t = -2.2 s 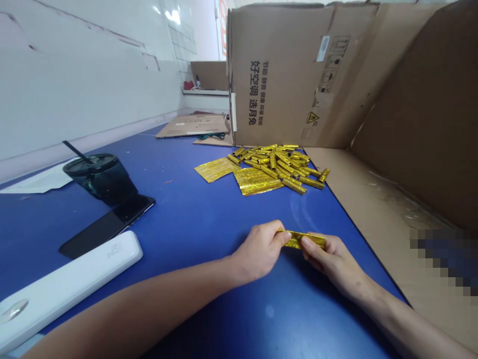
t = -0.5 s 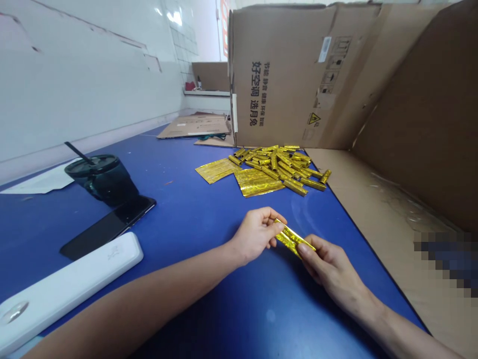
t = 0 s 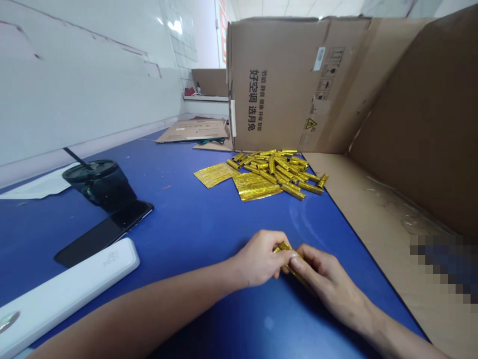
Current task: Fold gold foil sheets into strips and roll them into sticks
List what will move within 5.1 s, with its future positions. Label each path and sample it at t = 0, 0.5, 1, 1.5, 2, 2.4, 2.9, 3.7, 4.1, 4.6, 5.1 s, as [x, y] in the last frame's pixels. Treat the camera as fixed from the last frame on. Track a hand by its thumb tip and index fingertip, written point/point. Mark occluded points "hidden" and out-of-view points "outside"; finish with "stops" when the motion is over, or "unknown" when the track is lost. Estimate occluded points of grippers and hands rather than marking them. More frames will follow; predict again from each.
folded gold foil strip: [291, 261] [274, 223] [287, 247] [288, 248] [287, 247] [292, 263] [290, 243] [289, 249] [287, 244] [289, 252] [290, 248]
left hand: [294, 250]/[289, 257] [266, 207]/[264, 220] [282, 223]/[277, 234] [280, 234]/[272, 245] [283, 227]/[271, 240] [294, 243]/[285, 259] [283, 222]/[276, 238] [283, 226]/[274, 238] [281, 221]/[273, 237] [292, 250]/[294, 252] [285, 230]/[284, 239]
right hand: [291, 258]/[296, 274] [299, 247]/[308, 270] [294, 254]/[302, 280] [301, 248]/[314, 271] [294, 253]/[305, 272] [293, 256]/[307, 277] [297, 251]/[305, 272] [295, 251]/[304, 277] [296, 252]/[307, 277] [293, 253]/[297, 272] [295, 251]/[300, 272]

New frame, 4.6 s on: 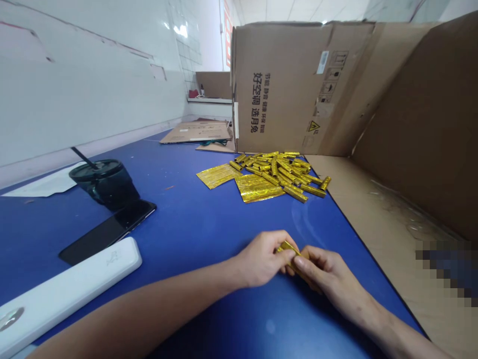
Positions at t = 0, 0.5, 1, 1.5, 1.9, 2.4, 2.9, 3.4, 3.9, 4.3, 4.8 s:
folded gold foil strip: [291, 254] [292, 250] [288, 251] [291, 248] [290, 249] [286, 242] [285, 240] [294, 238] [302, 243] [316, 255] [299, 245]
left hand: [294, 252]/[296, 254] [287, 232]/[287, 241] [282, 233]/[285, 245] [287, 241]/[290, 241] [281, 241]/[291, 241] [287, 235]/[288, 234] [301, 249]/[291, 246] [287, 232]/[278, 235] [297, 250]/[294, 256] [308, 265]/[298, 273] [294, 250]/[287, 259]
right hand: [295, 256]/[299, 275] [297, 253]/[302, 274] [297, 259]/[307, 276] [299, 253]/[306, 271] [297, 255]/[307, 273] [299, 251]/[301, 273] [298, 258]/[306, 276] [307, 244]/[314, 262] [313, 236]/[319, 256] [300, 258]/[317, 288] [321, 228]/[330, 253]

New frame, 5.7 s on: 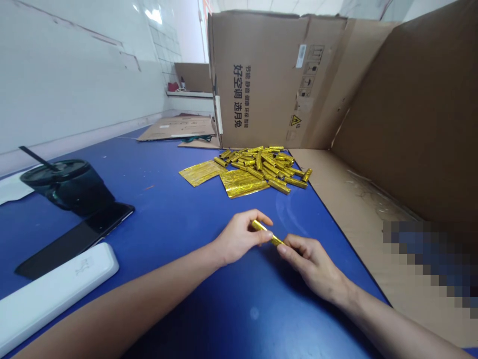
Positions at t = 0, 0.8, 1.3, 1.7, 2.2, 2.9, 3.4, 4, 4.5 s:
folded gold foil strip: [270, 235] [272, 232] [272, 237] [273, 234] [272, 228] [273, 235] [280, 251] [287, 261] [281, 233]
left hand: [273, 236]/[273, 228] [266, 220]/[263, 225] [266, 229]/[268, 224] [272, 228]/[265, 230] [263, 213]/[261, 219] [270, 238]/[272, 224] [288, 257]/[280, 261] [292, 268]/[289, 276] [271, 230]/[270, 236]
right hand: [278, 246]/[292, 263] [282, 243]/[296, 259] [279, 241]/[289, 258] [280, 243]/[290, 258] [283, 238]/[288, 256] [287, 229]/[293, 249] [285, 231]/[292, 245] [286, 233]/[295, 255] [292, 227]/[303, 246]

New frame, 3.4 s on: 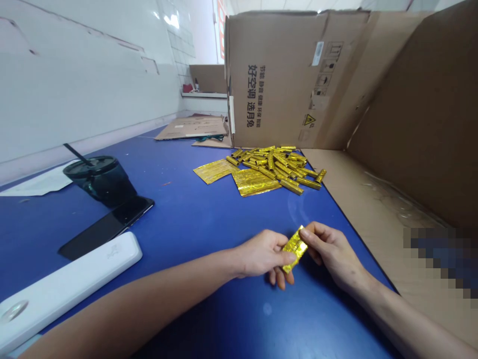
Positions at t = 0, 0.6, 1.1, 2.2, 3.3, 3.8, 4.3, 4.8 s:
folded gold foil strip: [294, 249] [302, 259] [295, 231] [284, 251] [288, 234] [309, 243] [300, 235] [287, 235]
left hand: [302, 256]/[294, 260] [306, 267]/[304, 274] [284, 228]/[284, 234] [291, 245]/[284, 243] [286, 231]/[279, 236] [303, 238]/[294, 245] [291, 232]/[286, 238] [277, 215]/[274, 217]
right hand: [300, 230]/[306, 244] [301, 231]/[309, 254] [307, 226]/[318, 246] [292, 248]/[295, 253] [301, 232]/[305, 251] [294, 242]/[298, 265] [306, 230]/[310, 258] [287, 254]/[294, 275]

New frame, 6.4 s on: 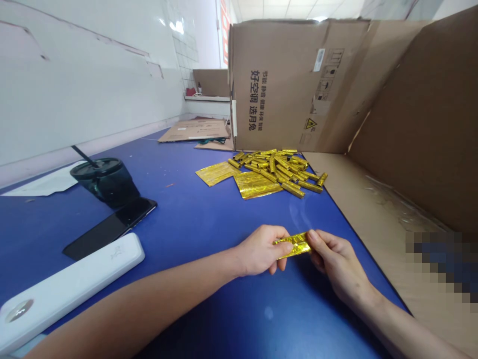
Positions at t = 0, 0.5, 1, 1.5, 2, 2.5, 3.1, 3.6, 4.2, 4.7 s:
folded gold foil strip: [294, 245] [298, 239] [290, 254] [297, 268] [292, 248] [287, 234] [288, 225] [288, 239] [291, 253] [287, 245]
left hand: [291, 245]/[290, 252] [289, 230]/[287, 238] [289, 246]/[288, 255] [288, 249]/[291, 261] [283, 234]/[280, 242] [280, 221]/[275, 230] [284, 219]/[279, 222] [286, 235]/[286, 215] [287, 238]/[286, 246] [283, 227]/[280, 236]
right hand: [308, 231]/[313, 254] [312, 228]/[319, 253] [290, 255]/[305, 271] [290, 254]/[305, 272] [296, 241]/[310, 261] [298, 239]/[306, 260] [298, 236]/[299, 254] [299, 233]/[304, 252] [293, 245]/[301, 263] [299, 238]/[311, 259]

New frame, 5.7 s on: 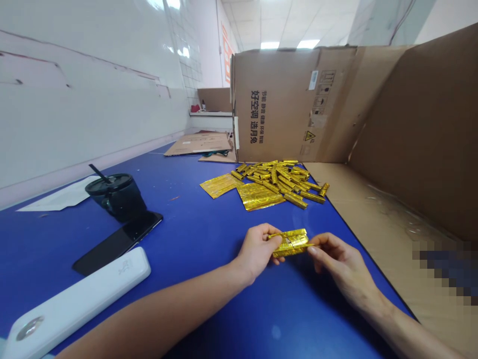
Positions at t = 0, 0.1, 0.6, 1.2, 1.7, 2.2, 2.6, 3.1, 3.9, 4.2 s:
folded gold foil strip: [289, 243] [292, 248] [296, 261] [297, 271] [300, 277] [300, 282] [301, 278] [303, 272] [318, 299] [300, 254]
left hand: [283, 237]/[283, 237] [288, 243]/[288, 241] [291, 259]/[304, 246] [290, 269]/[295, 262] [292, 274]/[300, 268] [291, 273]/[300, 272] [294, 277]/[303, 271] [301, 284]/[312, 268] [311, 280]/[305, 272] [289, 241]/[287, 246]
right hand: [308, 247]/[311, 249] [308, 247]/[310, 250] [309, 246]/[310, 253] [308, 248]/[305, 253] [302, 250]/[305, 257] [300, 255]/[308, 263] [305, 249]/[313, 262] [308, 244]/[316, 257] [306, 255]/[311, 266] [314, 237]/[312, 243]

